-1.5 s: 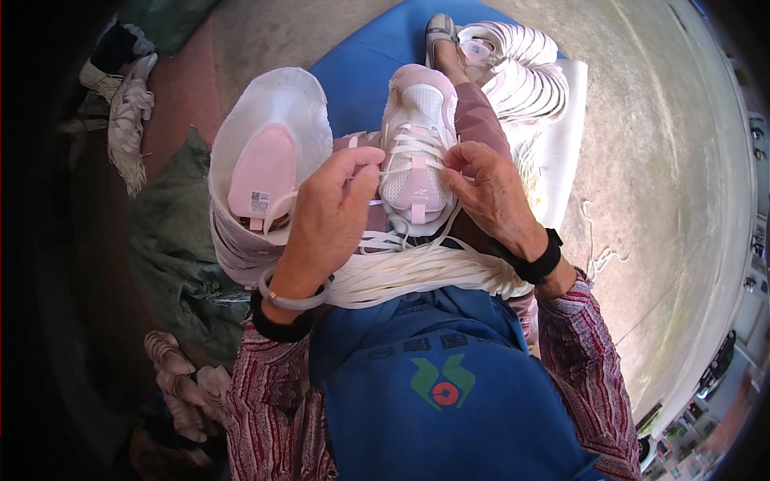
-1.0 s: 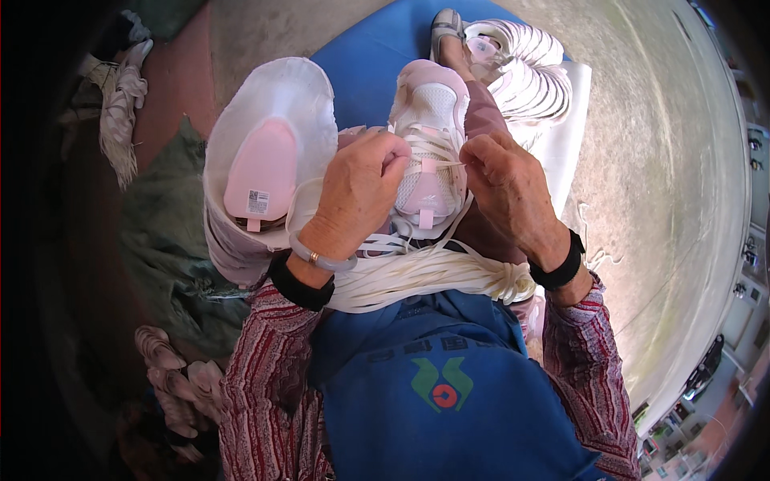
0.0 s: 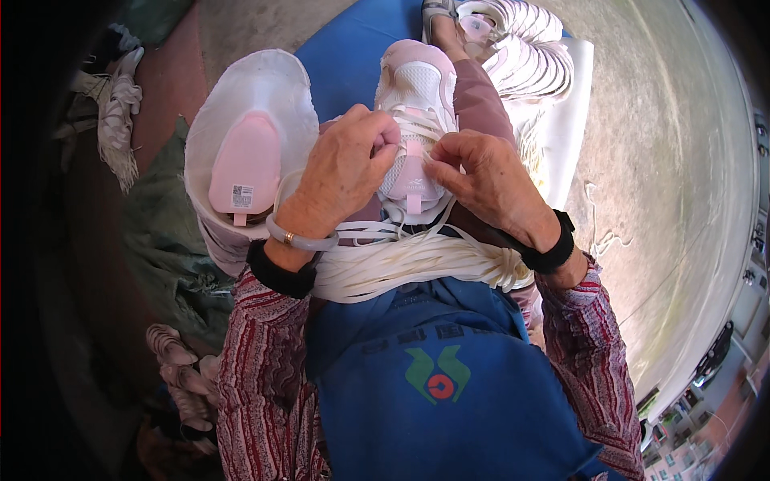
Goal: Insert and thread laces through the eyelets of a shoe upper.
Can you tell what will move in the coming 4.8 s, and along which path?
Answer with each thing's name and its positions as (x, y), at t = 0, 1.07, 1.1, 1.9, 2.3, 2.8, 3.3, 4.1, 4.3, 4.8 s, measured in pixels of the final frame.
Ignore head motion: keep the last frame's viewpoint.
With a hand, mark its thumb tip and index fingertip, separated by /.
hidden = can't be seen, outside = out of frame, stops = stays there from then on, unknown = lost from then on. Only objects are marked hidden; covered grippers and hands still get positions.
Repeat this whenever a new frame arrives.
left hand: (391, 148)/(388, 141) (411, 143)/(395, 144) (412, 145)/(396, 143) (348, 154)/(347, 147) (361, 168)/(371, 166) (366, 181)/(364, 179) (360, 158)/(362, 151) (367, 144)/(368, 144) stops
right hand: (435, 167)/(443, 167) (457, 159)/(459, 178) (461, 164)/(463, 184) (487, 144)/(493, 150) (484, 171)/(475, 178) (427, 196)/(427, 173) (433, 204)/(422, 182) (401, 156)/(405, 160) stops

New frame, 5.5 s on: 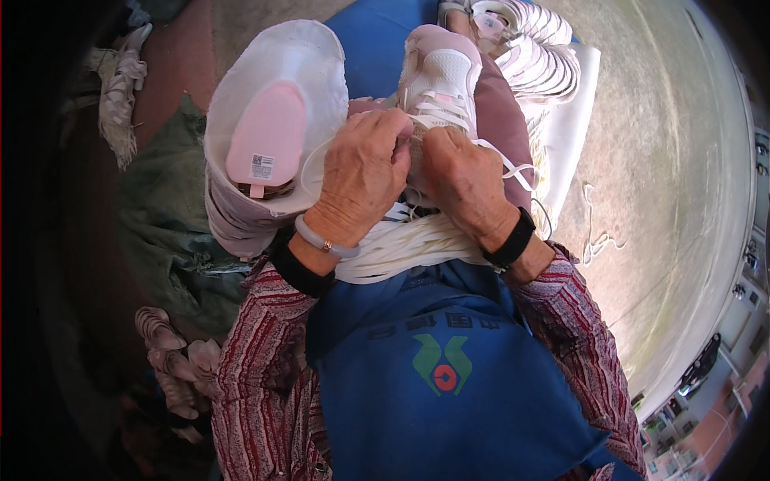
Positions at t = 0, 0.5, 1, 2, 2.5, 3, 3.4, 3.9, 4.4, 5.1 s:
flat white shoelace: (438, 113) (435, 127) (442, 121) (441, 115) (441, 112) (445, 124) (449, 128) (453, 129) (439, 134) (436, 135)
left hand: (398, 145)/(408, 124) (443, 213)/(450, 207) (447, 160)/(448, 160) (450, 154)/(452, 146) (456, 150)/(454, 141) (416, 198)/(408, 198) (493, 332)/(489, 327) (498, 281)/(490, 287) (416, 158)/(435, 176) (420, 202)/(429, 209)
right hand: (423, 164)/(431, 150) (479, 157)/(484, 164) (489, 157)/(477, 154) (480, 148)/(480, 147) (473, 151)/(480, 134) (467, 168)/(480, 136) (442, 221)/(421, 196) (479, 222)/(472, 218) (419, 299)/(418, 285) (462, 308)/(458, 282)

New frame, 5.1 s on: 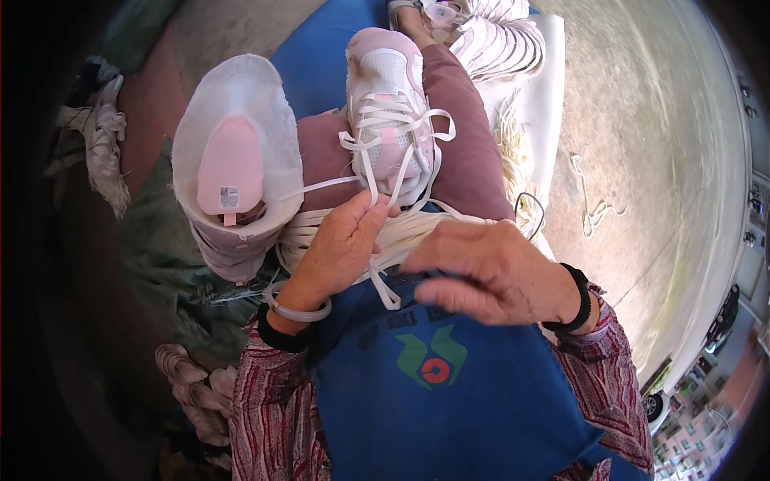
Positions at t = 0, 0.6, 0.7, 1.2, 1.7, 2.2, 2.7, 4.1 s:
left hand: (383, 203)/(397, 208) (338, 200)/(340, 207) (316, 208)/(320, 225) (260, 186)/(267, 225) (333, 197)/(338, 182) (329, 175)/(333, 162) (340, 179)/(348, 172) (345, 171)/(339, 178)
right hand: (424, 303)/(420, 277) (429, 170)/(419, 177) (459, 158)/(449, 183) (483, 186)/(482, 207) (503, 159)/(485, 168) (507, 172)/(502, 154) (452, 202)/(452, 194) (437, 139)/(452, 155)

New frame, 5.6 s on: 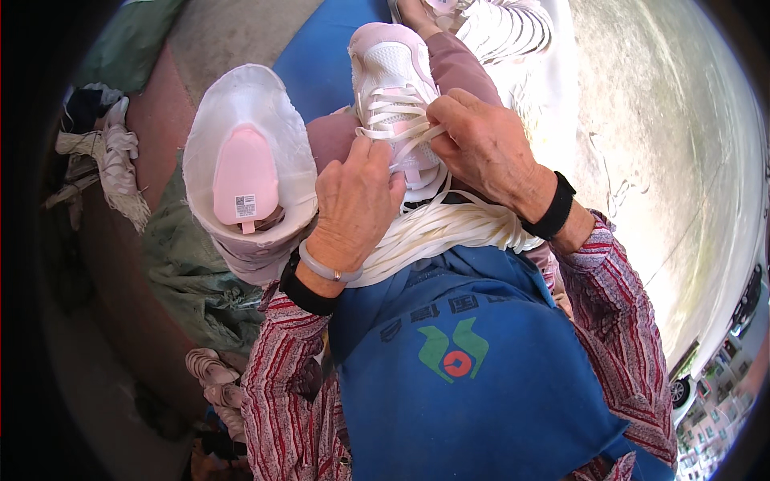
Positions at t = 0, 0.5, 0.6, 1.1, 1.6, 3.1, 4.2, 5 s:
left hand: (393, 178)/(383, 162) (405, 171)/(392, 148) (403, 168)/(391, 148) (365, 159)/(361, 155) (309, 128)/(310, 122) (350, 149)/(355, 144) (349, 146)/(348, 144) (351, 142)/(353, 140)
right hand: (442, 136)/(436, 120) (433, 146)/(424, 125) (429, 144)/(420, 125) (426, 156)/(425, 150) (487, 148)/(490, 156) (474, 146)/(472, 140) (458, 143)/(457, 138) (462, 143)/(462, 143)

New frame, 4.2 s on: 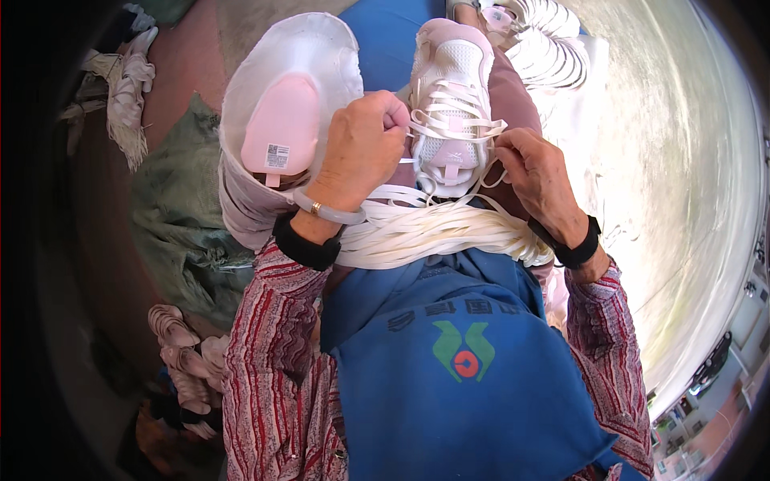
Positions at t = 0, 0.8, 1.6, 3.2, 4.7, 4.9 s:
pink and white shoe upper: (451, 108) (451, 108) (449, 109) (456, 108) (462, 112) (475, 108)
flat white shoelace: (454, 120) (456, 120) (450, 119) (457, 118) (413, 123) (402, 118)
left hand: (399, 127)/(399, 125) (403, 124)/(406, 123) (415, 153)/(414, 121) (432, 74)/(421, 71) (486, 196)/(478, 177) (487, 175)/(520, 138)
right hand: (501, 153)/(500, 148) (504, 154)/(503, 154) (481, 165)/(498, 151) (509, 79)/(498, 84) (486, 144)/(451, 133) (473, 157)/(449, 135)

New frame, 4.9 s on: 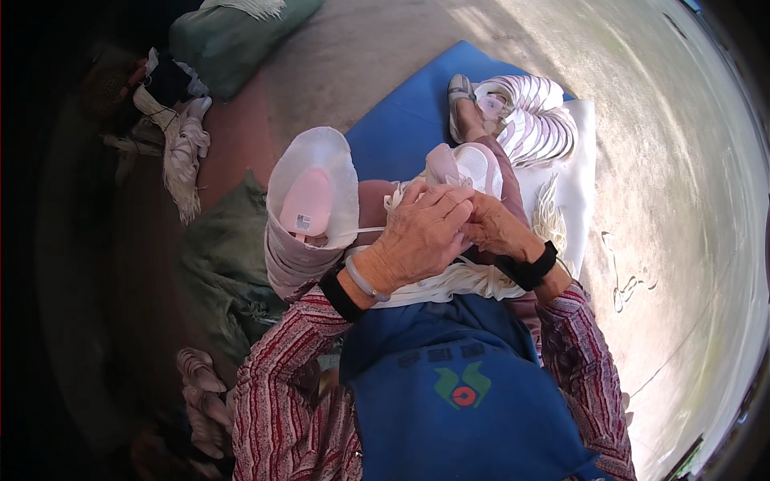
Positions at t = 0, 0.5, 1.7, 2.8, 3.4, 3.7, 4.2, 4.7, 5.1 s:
pink and white shoe upper: (440, 186) (444, 201) (345, 192) (307, 236) (335, 182) stops
pink and white shoe upper: (480, 168) (480, 168) (423, 205) (437, 200) (437, 176) (446, 186) (445, 187) (449, 189) (443, 186)
left hand: (458, 235)/(474, 202) (460, 233)/(456, 211) (363, 146)/(351, 139) (264, 264)/(255, 230) (389, 228)/(402, 190) (412, 232)/(420, 180) (411, 218)/(428, 182) (419, 226)/(431, 184) (413, 232)/(425, 194)
right hand: (455, 226)/(437, 211) (449, 218)/(443, 200) (453, 200)/(454, 188) (349, 304)/(335, 295) (425, 252)/(419, 241) (427, 257)/(426, 251) (455, 224)/(461, 209) (457, 224)/(463, 213) (453, 228)/(457, 214)

